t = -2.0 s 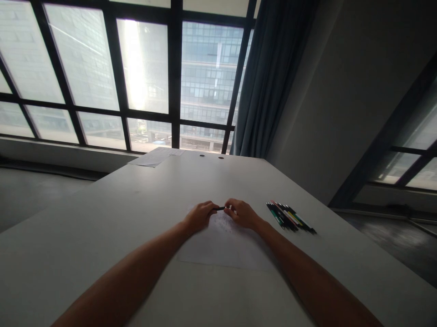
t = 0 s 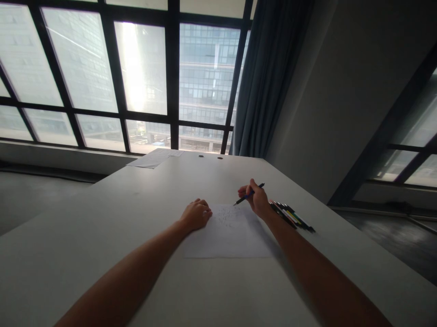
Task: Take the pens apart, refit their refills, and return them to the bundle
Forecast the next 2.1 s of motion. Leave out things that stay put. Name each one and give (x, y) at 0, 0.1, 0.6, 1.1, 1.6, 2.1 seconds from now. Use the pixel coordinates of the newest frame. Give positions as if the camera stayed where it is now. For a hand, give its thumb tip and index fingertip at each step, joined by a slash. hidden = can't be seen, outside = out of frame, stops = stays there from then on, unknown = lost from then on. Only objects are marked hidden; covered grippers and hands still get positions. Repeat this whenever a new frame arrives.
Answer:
blue pen: (249, 194) (242, 196) (233, 210) (232, 210) (227, 205) (226, 203)
left hand: (211, 213)/(212, 215) (209, 213)/(212, 214) (207, 215)/(214, 211) (207, 215)/(214, 211) (218, 213)/(222, 201) (222, 220)/(227, 217)
right hand: (253, 175)/(248, 193) (246, 179)/(238, 196) (218, 213)/(221, 214) (221, 216)/(223, 217) (229, 201)/(227, 192) (222, 200)/(221, 195)

